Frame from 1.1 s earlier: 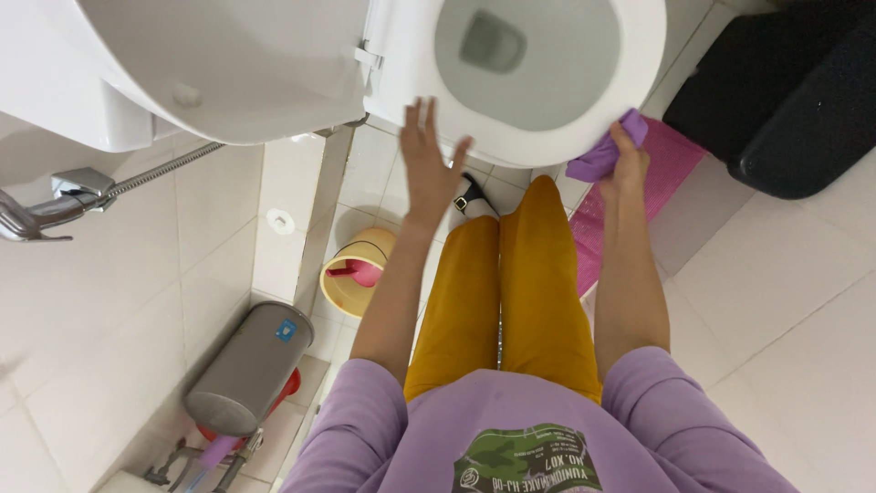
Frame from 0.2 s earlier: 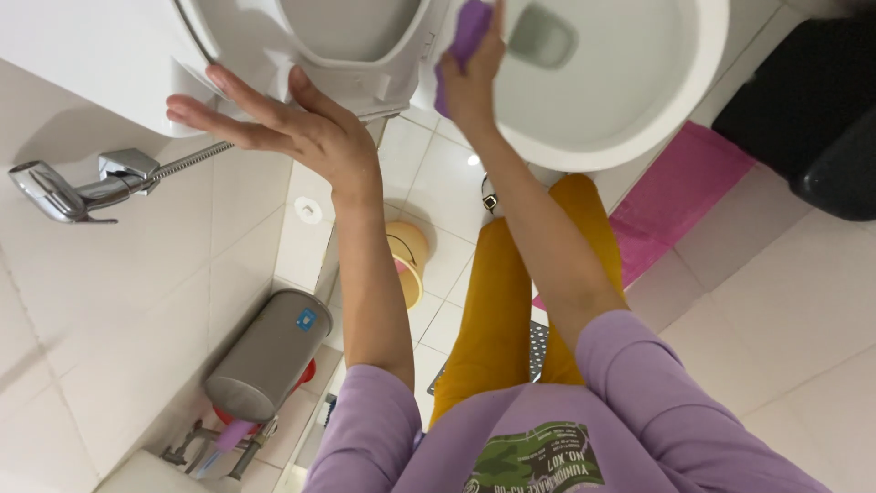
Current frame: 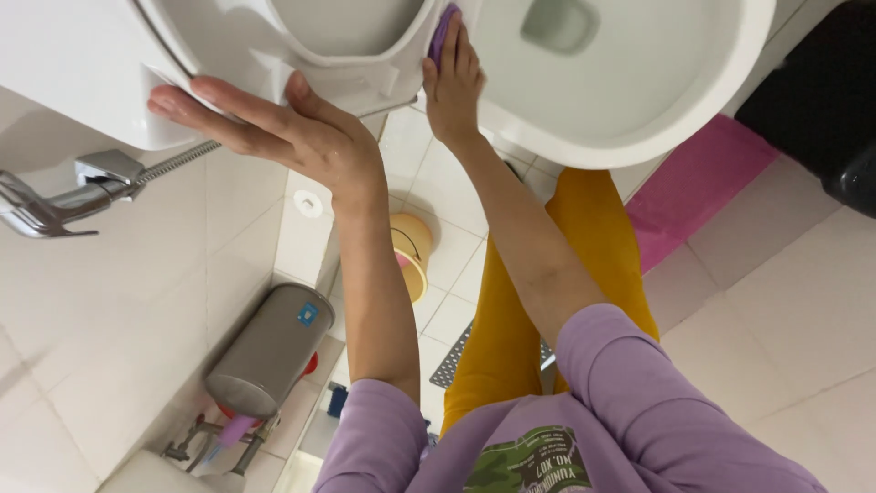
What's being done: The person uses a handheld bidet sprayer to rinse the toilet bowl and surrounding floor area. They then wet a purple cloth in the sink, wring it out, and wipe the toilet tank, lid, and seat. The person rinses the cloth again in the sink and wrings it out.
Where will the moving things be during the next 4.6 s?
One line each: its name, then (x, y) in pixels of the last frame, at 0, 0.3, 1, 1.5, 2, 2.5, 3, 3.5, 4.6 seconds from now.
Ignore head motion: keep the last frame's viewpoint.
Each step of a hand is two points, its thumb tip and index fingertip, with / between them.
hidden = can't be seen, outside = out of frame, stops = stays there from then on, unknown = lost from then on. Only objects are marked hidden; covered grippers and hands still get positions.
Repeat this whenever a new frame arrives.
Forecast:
purple cloth: (442, 34) (506, 144) (687, 101) (788, 85) (744, 240) (712, 184) (696, 165) (441, 432) outside
white toilet seat ring: (315, 41) (299, 38) outside outside (661, 24) hidden hidden hidden hidden
white toilet lid: (315, 19) (307, 19) outside outside (422, 37) (605, 43) (578, 38) outside outside
left hand: (280, 87)/(197, 91) (275, 82)/(210, 107) (471, 88)/(453, 76) (479, 224)/(187, 222) (461, 154)/(327, 100) (640, 150)/(704, 115) (618, 160)/(615, 131) (396, 438)/(403, 388) outside
right hand: (430, 63)/(458, 19) (517, 167)/(513, 127) (670, 126)/(702, 83) (859, 64)/outside (790, 174)/(776, 111) (727, 143)/(739, 128) (731, 113)/(726, 102) (429, 423)/(421, 397) outside

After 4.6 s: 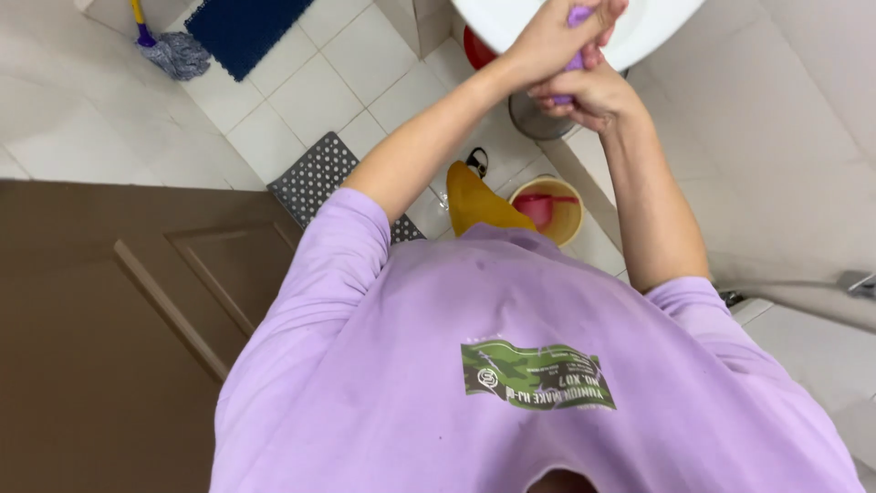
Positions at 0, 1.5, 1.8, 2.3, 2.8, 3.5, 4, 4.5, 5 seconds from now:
purple cloth: (572, 58) outside outside outside outside outside outside outside outside
left hand: (616, 4)/(598, 38) outside outside outside outside outside outside outside outside
right hand: (537, 92)/(538, 80) outside outside outside outside outside outside outside outside

